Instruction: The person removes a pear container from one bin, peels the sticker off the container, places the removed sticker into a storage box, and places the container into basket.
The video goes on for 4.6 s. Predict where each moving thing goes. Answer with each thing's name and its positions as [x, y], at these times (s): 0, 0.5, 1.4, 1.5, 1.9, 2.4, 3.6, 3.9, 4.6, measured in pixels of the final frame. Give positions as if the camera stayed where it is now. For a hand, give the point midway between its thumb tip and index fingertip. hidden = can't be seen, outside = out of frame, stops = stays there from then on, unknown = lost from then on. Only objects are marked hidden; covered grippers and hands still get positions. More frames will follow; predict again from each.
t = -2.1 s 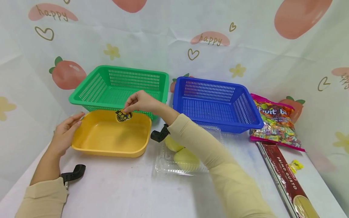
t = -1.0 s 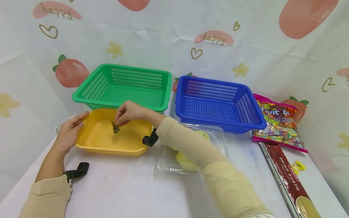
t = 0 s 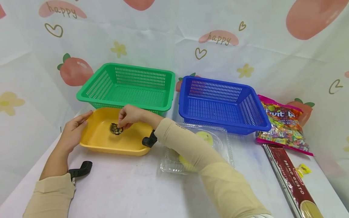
black and gold sticker: [116, 129] [124, 132] stops
left hand: [85, 115] [85, 115] [85, 116] [85, 116] [86, 116] [86, 111] [126, 111] [134, 110] [147, 121]
right hand: [116, 126] [115, 127] [113, 124] [114, 123] [124, 118] [140, 116] [184, 121] [194, 122] [213, 133]

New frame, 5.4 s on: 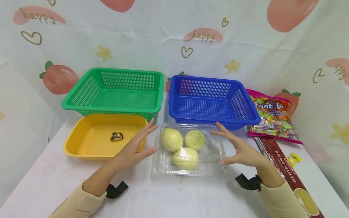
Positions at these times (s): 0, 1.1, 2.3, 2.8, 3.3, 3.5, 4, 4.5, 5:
clear plastic container of pears: [190, 150] [190, 150] [190, 149] [190, 151] [191, 151] [191, 150] [191, 147] [184, 137] [171, 120]
left hand: [156, 138] [169, 156] [169, 157] [170, 158] [169, 158] [168, 158] [165, 154] [156, 146] [143, 130]
right hand: [215, 149] [215, 157] [211, 156] [213, 157] [215, 157] [216, 158] [215, 154] [209, 144] [198, 127]

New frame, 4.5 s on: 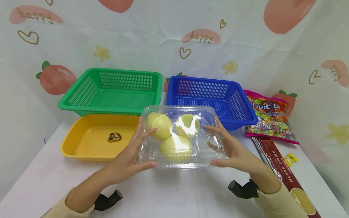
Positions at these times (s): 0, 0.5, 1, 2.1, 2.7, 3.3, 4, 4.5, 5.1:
clear plastic container of pears: [182, 137] [170, 120] [156, 101] [128, 73] [123, 80] [121, 84] [121, 90] [121, 92] [121, 94]
left hand: [154, 147] [141, 130] [127, 108] [100, 64] [98, 66] [96, 70] [98, 76] [95, 77] [96, 88]
right hand: [207, 144] [196, 127] [183, 107] [152, 68] [143, 67] [139, 73] [139, 78] [137, 81] [134, 87]

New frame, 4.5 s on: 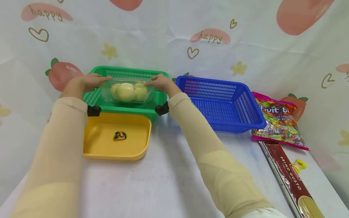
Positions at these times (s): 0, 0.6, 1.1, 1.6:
left hand: [103, 75] [104, 86] [107, 86] [114, 89]
right hand: [144, 81] [142, 86] [142, 88] [162, 88]

